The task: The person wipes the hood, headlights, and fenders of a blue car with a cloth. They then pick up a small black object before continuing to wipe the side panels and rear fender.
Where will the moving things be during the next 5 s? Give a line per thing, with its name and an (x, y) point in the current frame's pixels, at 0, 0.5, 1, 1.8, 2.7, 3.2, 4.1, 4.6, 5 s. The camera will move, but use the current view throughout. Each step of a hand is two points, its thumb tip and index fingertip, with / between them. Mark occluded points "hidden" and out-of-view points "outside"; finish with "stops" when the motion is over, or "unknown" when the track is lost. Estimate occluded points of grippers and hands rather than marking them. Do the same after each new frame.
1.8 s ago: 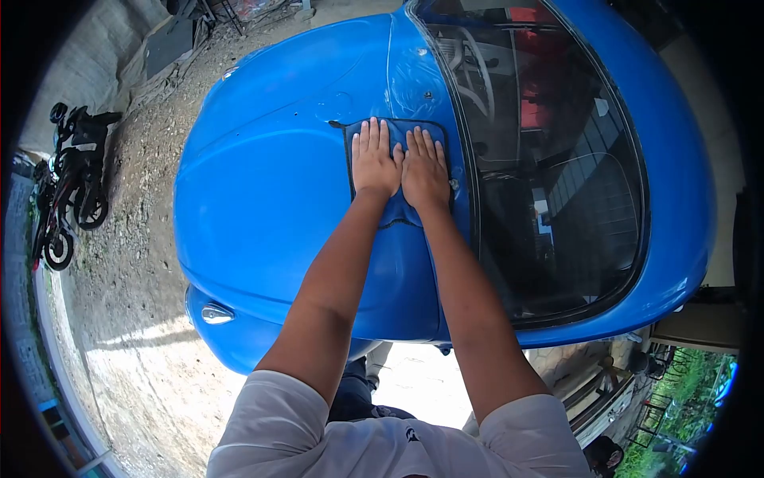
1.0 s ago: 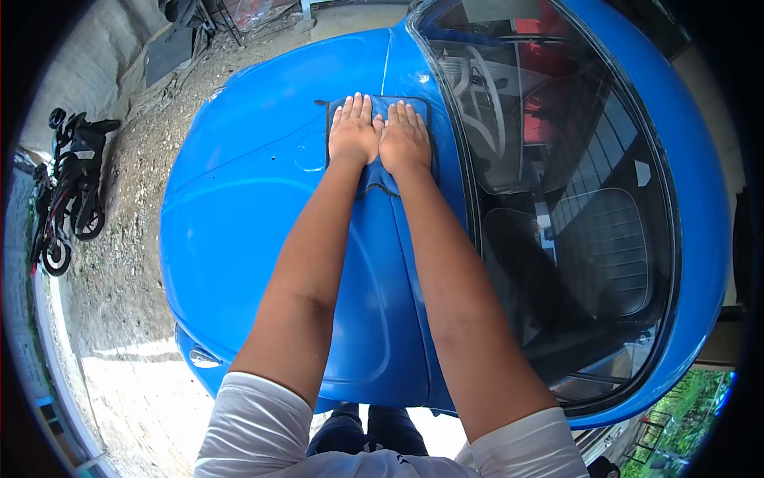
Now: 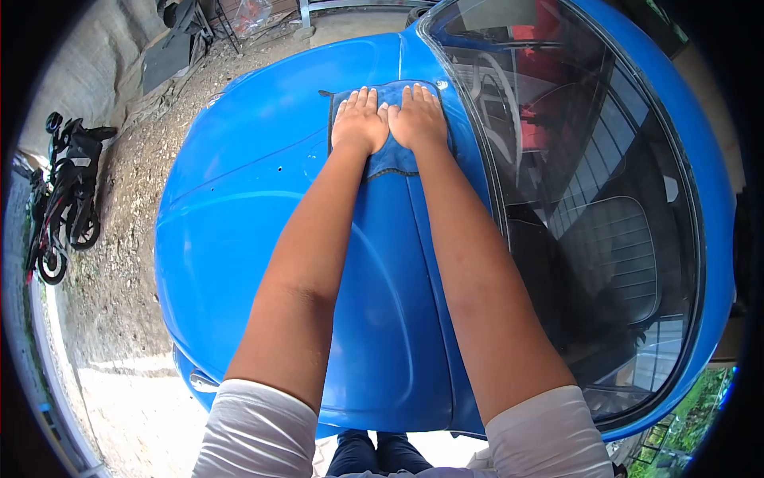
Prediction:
blue microfiber cloth with dark trim: (389, 128) (375, 300) (327, 404) (411, 400) (434, 333) (450, 335) (439, 314) (421, 279) (436, 222)
left hand: (384, 105)/(370, 90) (375, 280)/(360, 241) (324, 407)/(313, 381) (413, 403)/(411, 370) (445, 326)/(440, 285) (467, 329)/(460, 280) (457, 299)/(432, 252) (412, 252)/(390, 212) (438, 192)/(434, 161)
right hand: (391, 103)/(410, 86) (389, 280)/(407, 245) (329, 405)/(331, 377) (422, 390)/(446, 365) (445, 312)/(468, 279) (463, 312)/(503, 289) (458, 293)/(478, 264) (417, 257)/(436, 220) (439, 194)/(466, 170)

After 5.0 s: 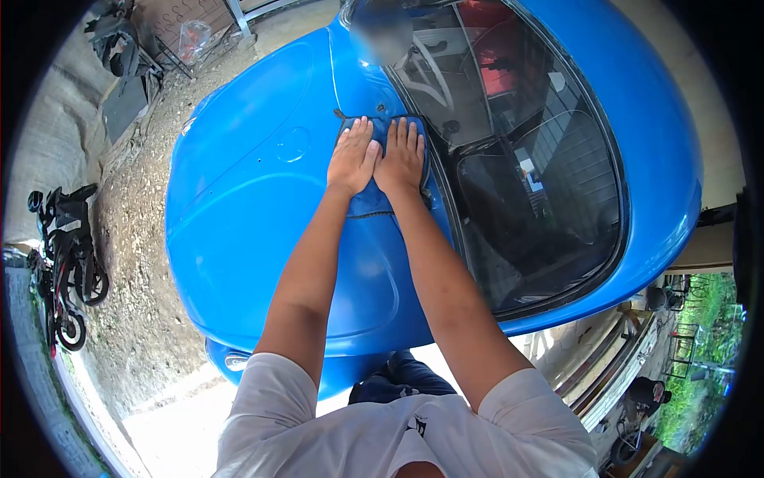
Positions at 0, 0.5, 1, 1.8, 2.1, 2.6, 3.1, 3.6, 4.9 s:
blue microfiber cloth with dark trim: (382, 165) (384, 165) (382, 150) (377, 136) (371, 116) (371, 86) (364, 85) (365, 135) (407, 463)
left hand: (374, 142)/(368, 121) (373, 144)/(366, 126) (379, 131)/(362, 110) (376, 115)/(359, 99) (366, 88)/(348, 81) (363, 61)/(350, 58) (362, 55)/(356, 56) (374, 125)/(370, 119) (404, 472)/(394, 449)
right hand: (378, 144)/(395, 121) (374, 143)/(382, 119) (380, 134)/(399, 102) (375, 114)/(377, 98) (364, 89)/(364, 75) (362, 67)/(371, 50) (352, 63)/(352, 39) (365, 126)/(379, 88) (413, 467)/(414, 457)

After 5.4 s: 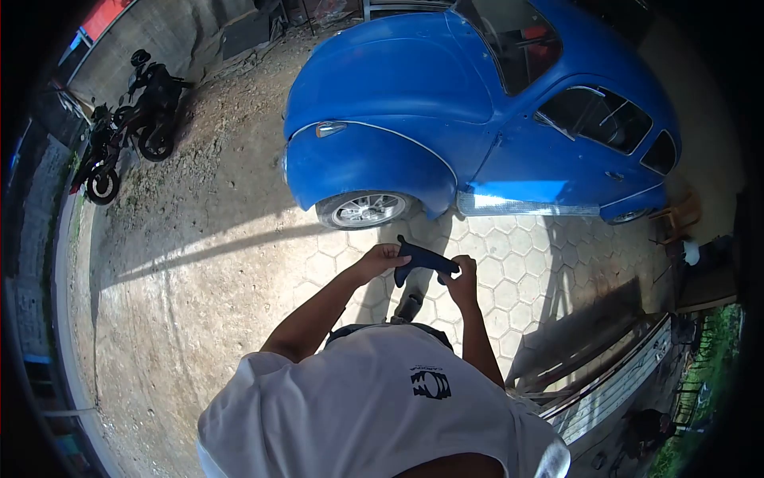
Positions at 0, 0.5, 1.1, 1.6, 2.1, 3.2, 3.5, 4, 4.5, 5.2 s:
blue microfiber cloth with dark trim: (423, 259) (309, 310) (279, 320) (330, 284) (319, 221) (247, 137) (271, 117) (309, 81) (317, 85) (294, 99)
left hand: (409, 261)/(404, 260) (316, 318)/(314, 312) (285, 323)/(287, 319) (328, 308)/(328, 307) (298, 243)/(308, 246) (183, 149)/(193, 150) (192, 116)/(199, 118) (231, 84)/(236, 91) (290, 63)/(293, 67) (319, 71)/(329, 63)
right hand: (437, 272)/(450, 264) (333, 303)/(332, 299) (286, 319)/(283, 321) (347, 268)/(329, 262) (342, 207)/(331, 211) (242, 128)/(254, 125) (270, 108)/(282, 108) (301, 89)/(306, 77) (315, 85)/(322, 79) (287, 104)/(292, 93)

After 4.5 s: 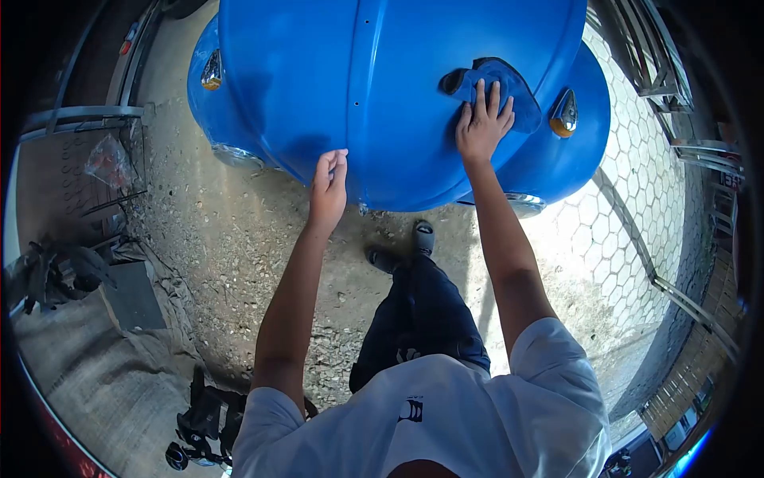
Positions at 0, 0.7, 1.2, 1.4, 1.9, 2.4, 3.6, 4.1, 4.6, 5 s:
blue microfiber cloth with dark trim: (493, 94) (403, 173) (337, 184) (255, 263) (215, 206) (221, 134) (254, 160) (277, 168) (285, 168) (304, 168)
left hand: (342, 158)/(345, 153) (393, 89)/(385, 58) (309, 211)/(307, 186) (249, 302)/(247, 292) (175, 288)/(183, 283) (174, 168)/(182, 161) (242, 132)/(253, 123) (237, 167)/(263, 164) (242, 171)/(266, 171) (243, 172)/(266, 173)
right hand: (469, 103)/(481, 79) (406, 191)/(392, 174) (330, 201)/(335, 179) (259, 245)/(261, 235) (211, 195)/(224, 184) (208, 139)/(231, 129) (254, 148)/(268, 155) (278, 157)/(293, 163) (288, 168)/(297, 170) (304, 170)/(312, 170)

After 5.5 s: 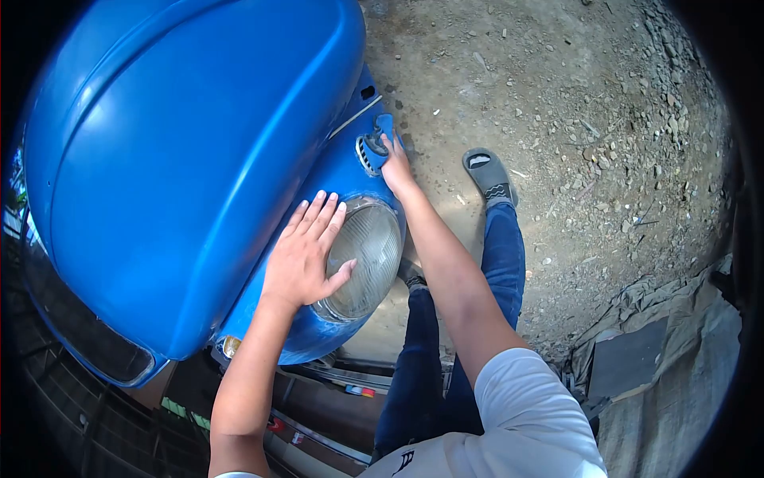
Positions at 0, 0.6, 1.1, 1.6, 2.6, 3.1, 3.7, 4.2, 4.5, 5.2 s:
blue microfiber cloth with dark trim: (382, 137) (387, 205) (354, 269) (362, 321) (396, 196) (395, 183) (377, 312) (343, 345) (323, 351) (294, 317)
left hand: (351, 260)/(340, 205) (333, 267)/(303, 232) (305, 316)/(283, 291) (330, 328)/(310, 310) (357, 310)/(330, 293) (358, 311)/(327, 291) (353, 331)/(328, 327) (276, 360)/(253, 364) (267, 363)/(237, 364) (272, 361)/(240, 351)
right hand: (380, 134)/(387, 127) (386, 214)/(382, 207) (324, 296)/(325, 254) (344, 323)/(364, 293) (389, 190)/(395, 172) (393, 173)/(393, 161) (371, 312)/(384, 295) (331, 343)/(343, 328) (302, 348)/(301, 336) (268, 313)/(269, 290)

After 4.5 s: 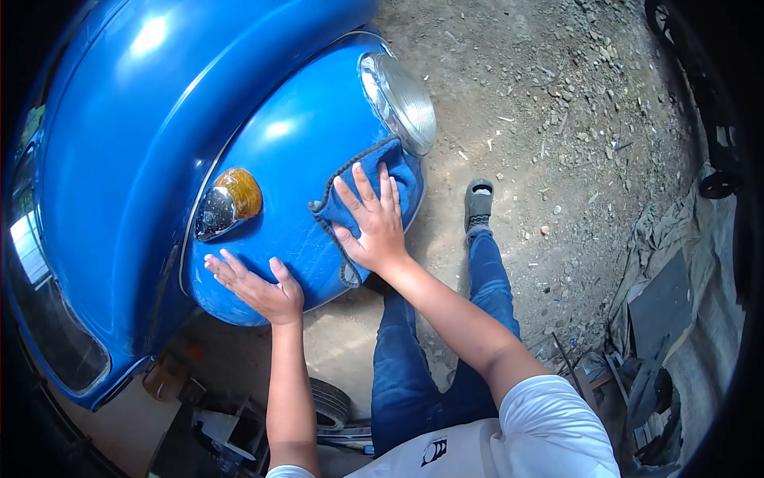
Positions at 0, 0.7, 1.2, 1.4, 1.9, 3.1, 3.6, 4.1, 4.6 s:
blue microfiber cloth with dark trim: (370, 201) (345, 97) (292, 163) (346, 115) (234, 196) (315, 240) (234, 292) (324, 243) (365, 242)
left hand: (272, 257)/(222, 250) (279, 257)/(230, 244) (286, 255)/(230, 243) (288, 256)/(235, 242) (279, 286)/(225, 248) (208, 318)/(202, 318) (207, 322)/(200, 314) (218, 352)/(201, 335) (393, 331)/(380, 302)
right hand: (336, 207)/(341, 166) (310, 99)/(320, 70) (290, 200)/(257, 162) (318, 127)/(326, 84) (219, 215)/(203, 178) (326, 262)/(287, 247) (241, 313)/(216, 309) (344, 271)/(304, 249) (400, 247)/(376, 274)

